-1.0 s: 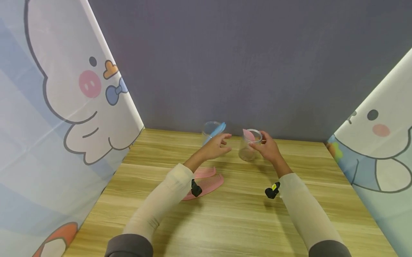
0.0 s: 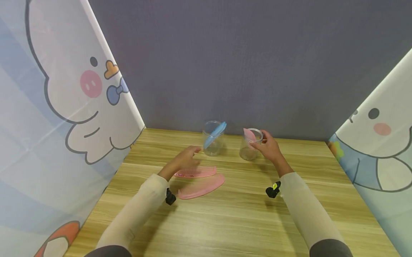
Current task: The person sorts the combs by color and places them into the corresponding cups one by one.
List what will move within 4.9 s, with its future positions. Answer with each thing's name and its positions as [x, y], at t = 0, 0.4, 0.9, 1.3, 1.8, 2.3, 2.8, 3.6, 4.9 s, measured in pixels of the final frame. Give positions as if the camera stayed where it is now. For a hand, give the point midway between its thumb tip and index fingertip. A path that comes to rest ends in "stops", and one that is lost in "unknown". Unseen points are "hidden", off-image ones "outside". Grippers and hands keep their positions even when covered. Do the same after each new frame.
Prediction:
pink comb: [196, 172] [196, 172] [196, 172] [197, 174] [195, 173] [196, 171] [199, 171] [208, 167] [224, 150]
left hand: [199, 156] [189, 165] [180, 175] [178, 174] [177, 175] [178, 173] [181, 173] [190, 169] [208, 156]

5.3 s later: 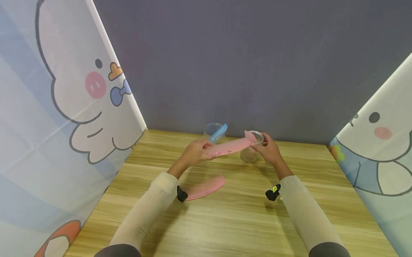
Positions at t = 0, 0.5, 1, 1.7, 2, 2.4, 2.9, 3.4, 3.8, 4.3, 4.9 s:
pink comb: [229, 147] [233, 144] [235, 139] [244, 135] [246, 134] [250, 136] [251, 140] hidden hidden hidden hidden
left hand: [214, 154] [220, 146] [226, 138] [240, 130] [244, 126] [248, 126] [244, 135] [235, 150] [221, 159] [207, 173] [194, 192]

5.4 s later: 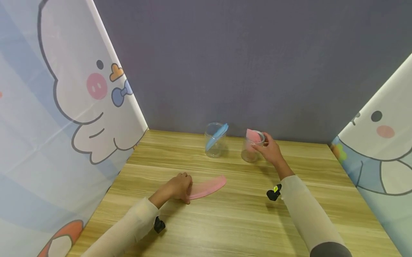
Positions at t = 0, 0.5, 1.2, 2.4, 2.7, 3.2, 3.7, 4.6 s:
pink comb: [205, 188] [204, 187] [210, 184] [217, 163] [221, 158] [228, 147] [230, 145] [239, 140]
left hand: [188, 199] [186, 197] [192, 188] [204, 168] [208, 161] [216, 152] [217, 147] [230, 139]

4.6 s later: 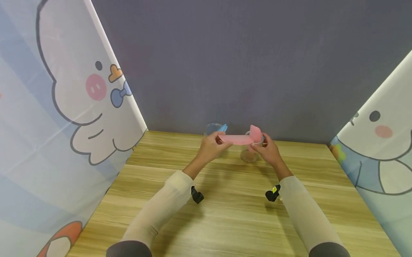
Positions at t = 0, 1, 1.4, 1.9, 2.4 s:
pink comb: [238, 140] [246, 133] [250, 130] [259, 127] [255, 135]
left hand: [229, 139] [245, 124] [251, 121] [264, 121] [257, 122]

